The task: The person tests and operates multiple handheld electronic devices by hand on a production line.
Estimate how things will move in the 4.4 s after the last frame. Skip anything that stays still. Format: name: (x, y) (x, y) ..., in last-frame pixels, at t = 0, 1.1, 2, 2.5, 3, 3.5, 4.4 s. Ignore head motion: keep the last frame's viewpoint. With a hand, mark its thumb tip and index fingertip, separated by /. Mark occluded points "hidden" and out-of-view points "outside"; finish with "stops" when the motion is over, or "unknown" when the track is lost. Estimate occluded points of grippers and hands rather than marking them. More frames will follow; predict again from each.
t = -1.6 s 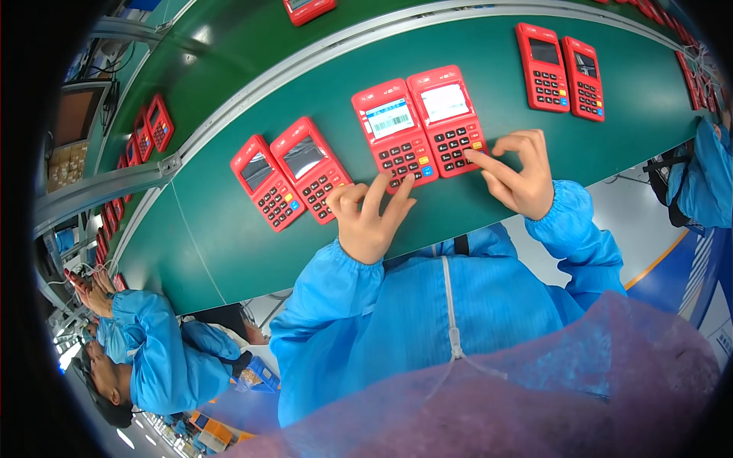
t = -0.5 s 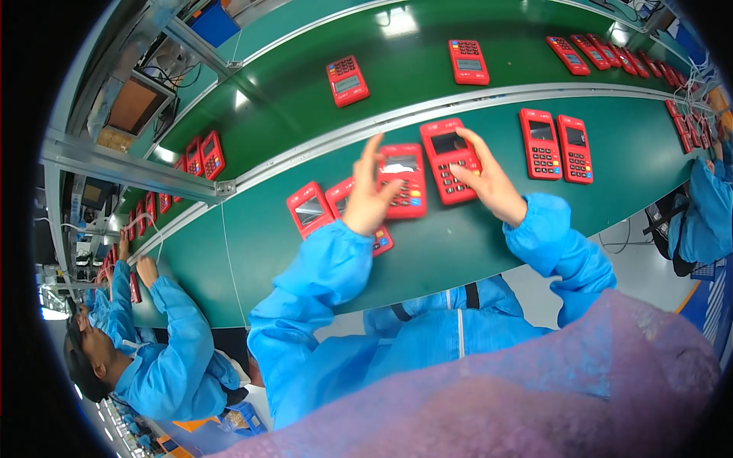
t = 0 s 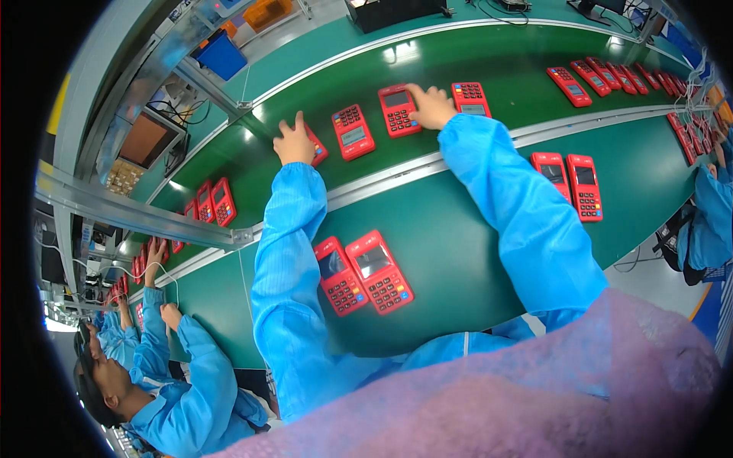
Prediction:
red payment terminal: (312, 145) (321, 173) stops
red payment terminal: (400, 110) (324, 152) stops
red payment terminal: (353, 132) (432, 246) (440, 245) stops
red payment terminal: (471, 101) (487, 236) (480, 234) stops
left hand: (306, 141)/(299, 111) (419, 282)/(452, 260) (438, 300)/(448, 284) (440, 300)/(447, 277) (436, 293)/(428, 263) (439, 291)/(446, 273) (437, 295)/(434, 266)
right hand: (410, 118)/(405, 86) (512, 255)/(486, 249) (515, 279)/(509, 264) (504, 279)/(496, 263) (485, 265)/(477, 249) (508, 271)/(496, 258) (494, 274)/(486, 259)

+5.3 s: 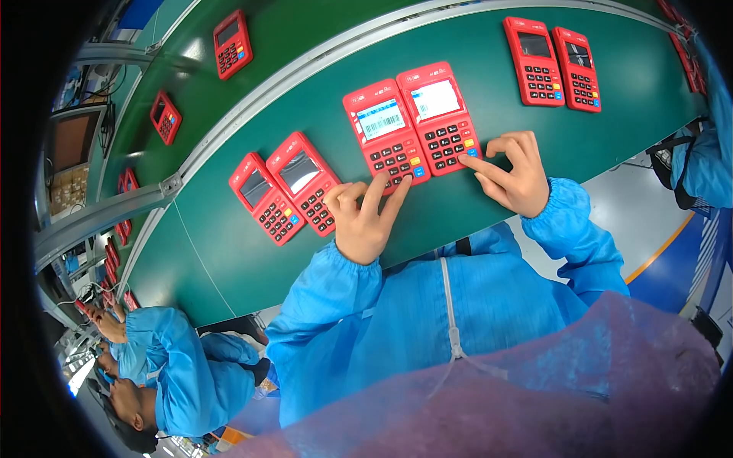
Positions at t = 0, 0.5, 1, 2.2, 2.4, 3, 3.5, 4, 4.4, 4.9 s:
red payment terminal: (386, 135) (384, 138) (301, 47) (242, 31) stops
red payment terminal: (439, 118) (438, 120) (398, 21) (265, 30) (245, 36) stops
red payment terminal: hidden outside outside outside (347, 51) (381, 150) (390, 141) stops
red payment terminal: hidden outside outside outside (484, 47) (450, 124) (443, 122) stops
left hand: (386, 200)/(404, 179) (392, 165)/(371, 107) (299, 55)/(272, 8) outside (366, 62)/(312, 4) (399, 200)/(370, 130) (402, 202)/(399, 182) (394, 207)/(408, 185) (400, 201)/(383, 167) (405, 203)/(405, 176)
right hand: (483, 174)/(469, 158) (449, 148)/(448, 96) (393, 27)/outside outside (496, 57)/(454, 19) (476, 186)/(470, 108) (488, 171)/(482, 141) (485, 179)/(472, 162) (458, 161)/(441, 139) (489, 166)/(473, 146)

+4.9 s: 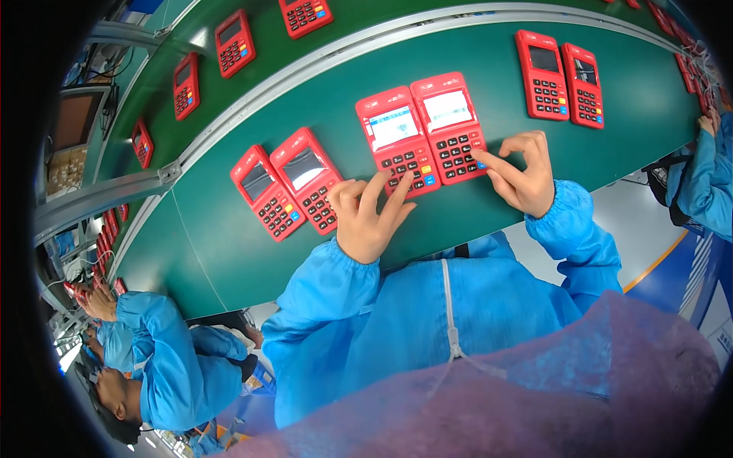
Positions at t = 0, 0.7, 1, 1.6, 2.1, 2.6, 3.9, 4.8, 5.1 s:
red payment terminal: (397, 142) (397, 142) (397, 142) (397, 142) (397, 142) (395, 141) (288, 10) stops
red payment terminal: (450, 128) (450, 128) (450, 128) (450, 128) (450, 128) (448, 124) outside stops
red payment terminal: hidden hidden hidden hidden hidden hidden outside (378, 100) (387, 135)
red payment terminal: hidden hidden hidden hidden hidden hidden outside (470, 99) (462, 120)
left hand: (406, 205)/(409, 178) (404, 198)/(406, 163) (406, 202)/(408, 160) (389, 206)/(388, 187) (392, 206)/(413, 190) (405, 194)/(384, 137) outside (396, 99)/(350, 30) (393, 186)/(368, 112)
right hand: (490, 173)/(477, 153) (486, 162)/(475, 141) (480, 161)/(466, 141) (467, 183)/(450, 165) (488, 187)/(476, 171) (487, 165)/(482, 120) outside (480, 101)/(445, 92) (487, 161)/(480, 104)

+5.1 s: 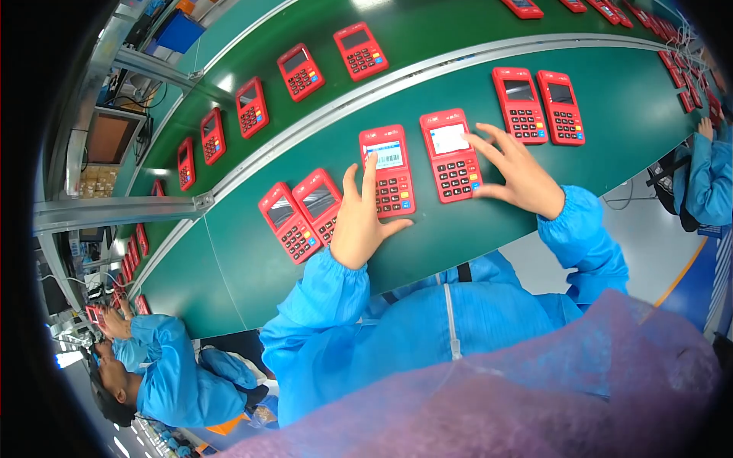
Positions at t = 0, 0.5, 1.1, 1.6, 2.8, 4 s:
red payment terminal: (387, 171) (392, 162) (404, 195) stops
left hand: (398, 218)/(373, 152) (404, 219)/(391, 177) (400, 222)/(413, 201) (396, 230)/(391, 231) (401, 227)/(388, 239) (412, 229)/(400, 235)
right hand: (480, 189)/(466, 138) (462, 203)/(454, 147) (486, 203)/(472, 185) (582, 126)/(588, 106) (589, 107)/(615, 96) (614, 99)/(611, 80)

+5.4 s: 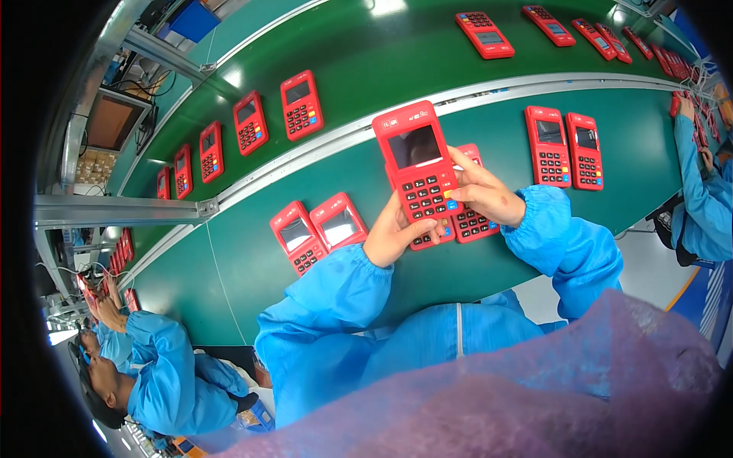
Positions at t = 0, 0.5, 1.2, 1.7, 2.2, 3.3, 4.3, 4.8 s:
red payment terminal: (419, 161) (422, 163) (424, 164) (424, 164) (425, 164) (427, 159) (434, 155) (436, 157)
left hand: (432, 222)/(427, 180) (437, 223)/(432, 183) (439, 222)/(432, 182) (439, 222)/(432, 181) (441, 222)/(433, 180) (443, 213)/(433, 177) stops
right hand: (451, 197)/(429, 146) (445, 187)/(430, 149) (445, 187)/(433, 148) (446, 187)/(434, 147) (449, 186)/(435, 148) (448, 204)/(443, 140) (447, 191)/(441, 133) (447, 173)/(440, 139)

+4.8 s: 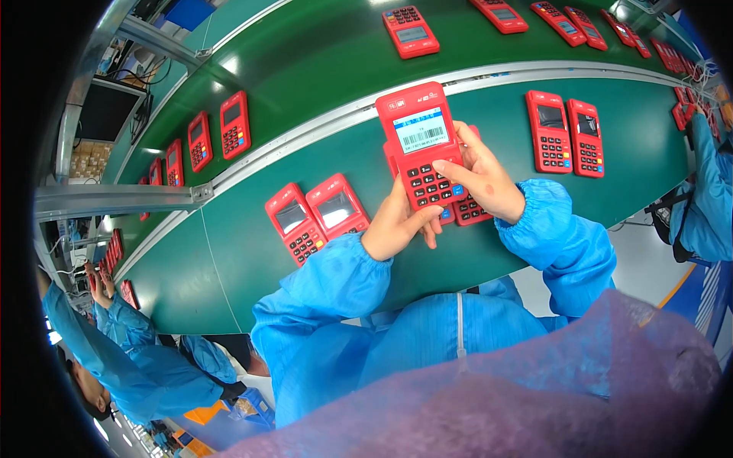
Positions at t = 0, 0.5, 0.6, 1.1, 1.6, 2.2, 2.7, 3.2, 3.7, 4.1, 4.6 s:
red payment terminal: (423, 147) (423, 144) (423, 144) (419, 138) (420, 139) (425, 135) (243, 185) (204, 259) (181, 270) (173, 273) (173, 273)
left hand: (436, 207)/(423, 165) (436, 206)/(423, 162) (435, 203)/(421, 160) (435, 200)/(424, 158) (432, 200)/(421, 156) (433, 195)/(419, 143) (255, 232)/(243, 196) (200, 285)/(200, 278) (192, 278)/(176, 286) (202, 198)/(200, 179) (312, 54)/(352, 40)
right hand: (434, 165)/(428, 126) (435, 189)/(432, 121) (429, 192)/(433, 120) (446, 190)/(431, 116) (441, 194)/(436, 114) (441, 189)/(436, 115) (520, 151)/(497, 105) (530, 152)/(513, 107) (528, 159)/(511, 119) (534, 93)/(532, 53) (408, 41)/(439, 9)

